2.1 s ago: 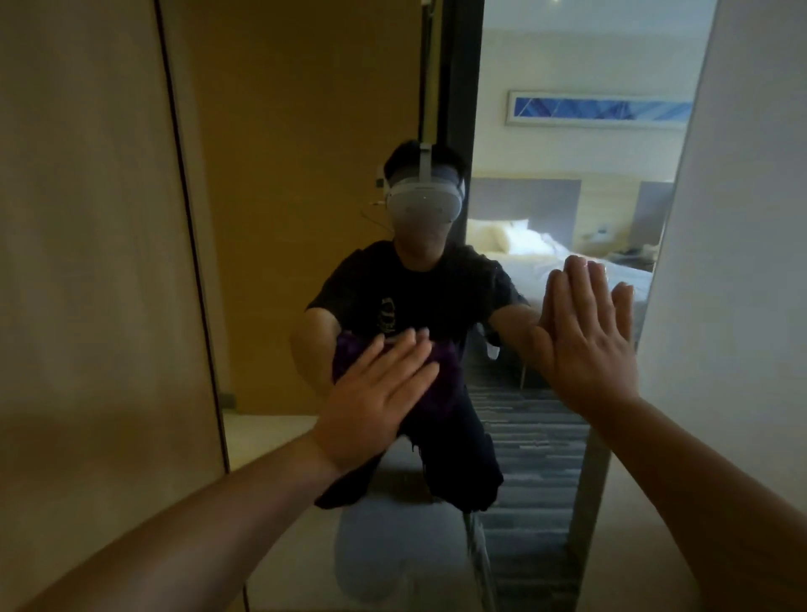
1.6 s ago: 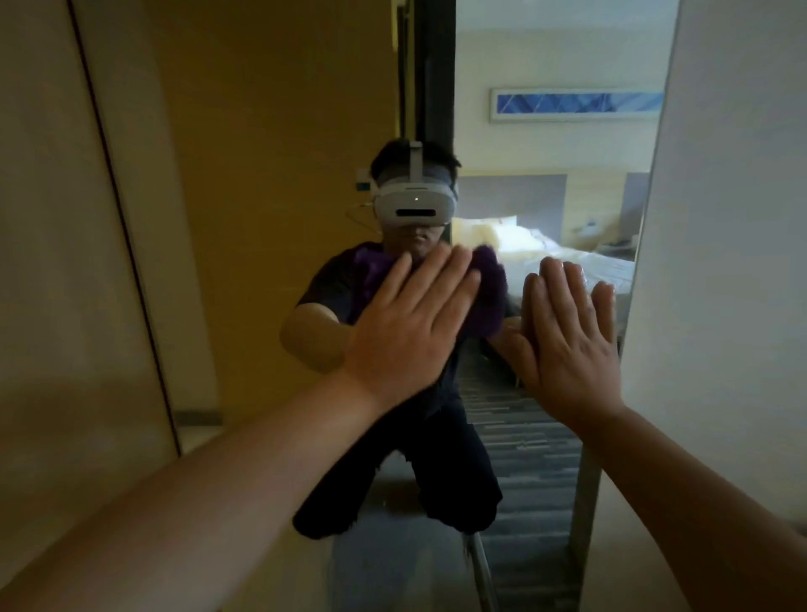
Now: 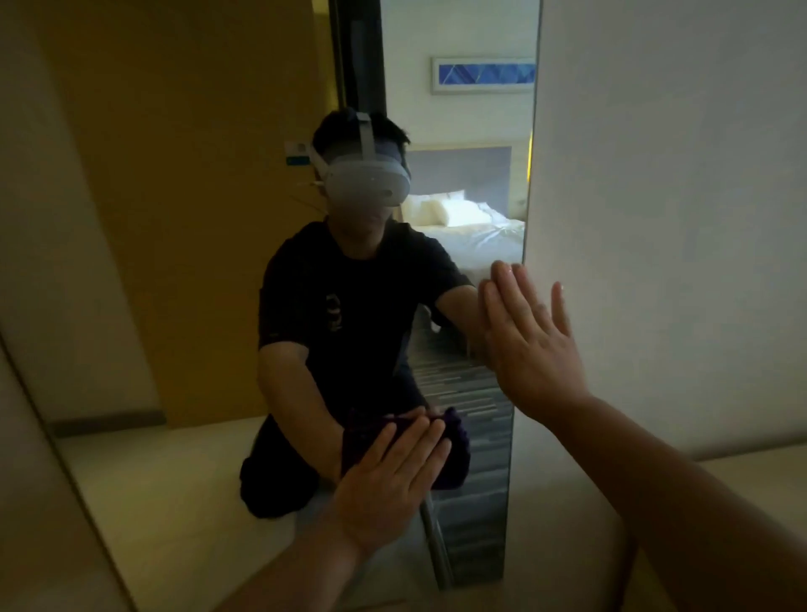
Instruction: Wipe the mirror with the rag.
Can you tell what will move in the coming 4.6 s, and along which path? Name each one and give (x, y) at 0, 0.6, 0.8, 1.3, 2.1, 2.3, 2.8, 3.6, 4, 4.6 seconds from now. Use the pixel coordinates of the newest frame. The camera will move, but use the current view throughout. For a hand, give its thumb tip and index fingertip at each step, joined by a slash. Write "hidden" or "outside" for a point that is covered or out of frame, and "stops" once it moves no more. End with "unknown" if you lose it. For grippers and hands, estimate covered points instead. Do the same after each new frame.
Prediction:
purple rag: (409, 454) (447, 179) (467, 194) (465, 426) (113, 480) (101, 420) (180, 528) (194, 409) (283, 522) (253, 513)
left hand: (422, 461)/(440, 429) (456, 198)/(477, 142) (490, 213)/(505, 159) (487, 447)/(505, 413) (119, 488)/(136, 447) (120, 422)/(124, 389) (202, 533)/(213, 508) (190, 414)/(199, 385) (297, 528)/(314, 501) (261, 519)/(281, 488)
right hand: (491, 338)/(490, 280) (558, 311)/(569, 249) (561, 311)/(572, 249) (570, 315)/(571, 248) (275, 496)/(279, 434) (277, 485)/(278, 422) (278, 468)/(269, 421) (304, 474)/(294, 415) (347, 440)/(340, 395) (353, 449)/(338, 401)

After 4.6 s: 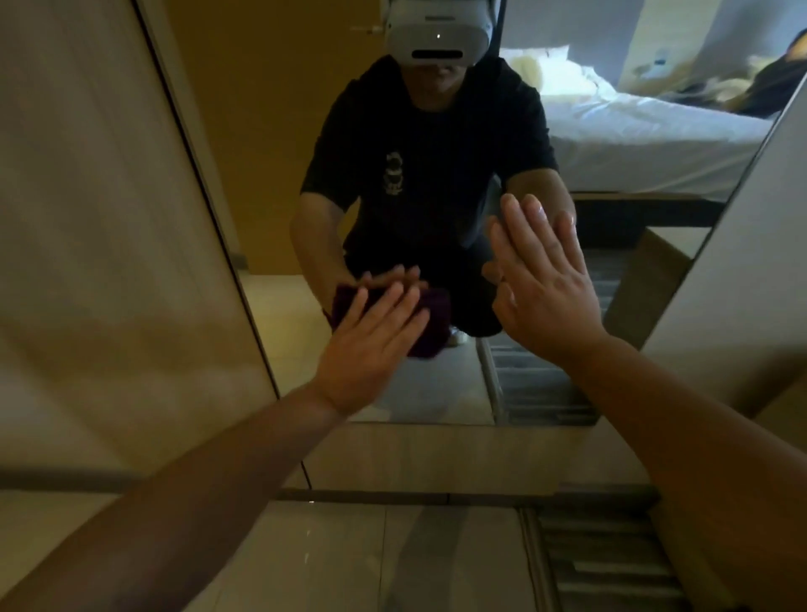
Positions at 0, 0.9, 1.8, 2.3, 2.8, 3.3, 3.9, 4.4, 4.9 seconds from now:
purple rag: (391, 321) (459, 417) (556, 305) (516, 421) (654, 192) (612, 332) (526, 430) (515, 393) (660, 171)
left hand: (395, 328)/(421, 301) (464, 429)/(489, 411) (568, 318)/(596, 291) (519, 437)/(549, 415) (659, 206)/(699, 160) (624, 347)/(652, 316) (539, 454)/(554, 438) (504, 425)/(548, 381) (722, 102)/(739, 112)
right hand: (501, 274)/(498, 216) (583, 244)/(619, 197) (642, 321)/(667, 268) (651, 328)/(666, 269) (711, 314)/(736, 253) (714, 320)/(730, 262) (695, 329)/(723, 267) (695, 327)/(728, 263) outside

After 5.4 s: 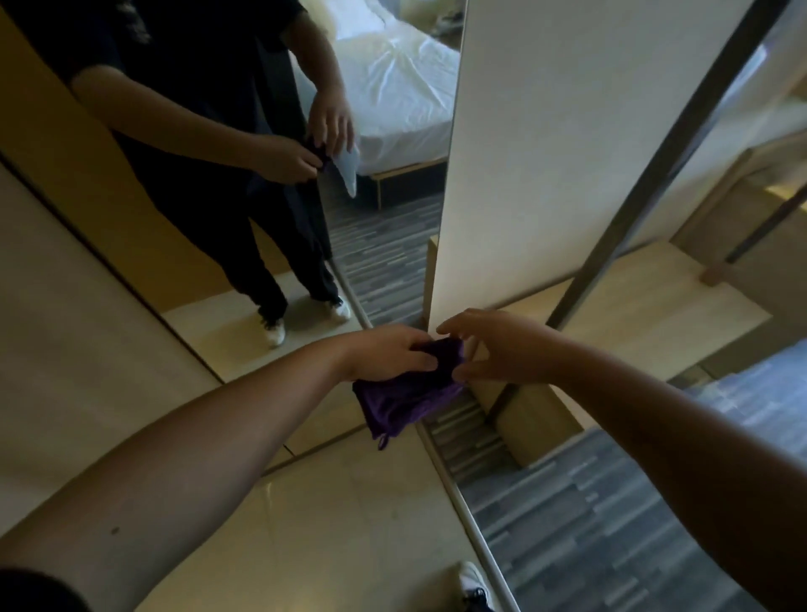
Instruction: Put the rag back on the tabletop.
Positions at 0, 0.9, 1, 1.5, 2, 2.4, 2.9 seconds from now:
purple rag: (409, 390) (574, 436) (593, 434) (668, 396) (649, 369) (604, 346) (586, 386)
left hand: (439, 358)/(444, 361) (572, 419)/(576, 418) (588, 418)/(592, 417) (645, 379)/(635, 375) (632, 356)/(629, 352) (582, 349)/(584, 346) (579, 414)/(571, 386)
right hand: (449, 371)/(434, 330) (603, 450)/(601, 423) (618, 442)/(617, 424) (701, 387)/(685, 387) (681, 363)/(666, 364) (632, 358)/(622, 348) (605, 417)/(599, 390)

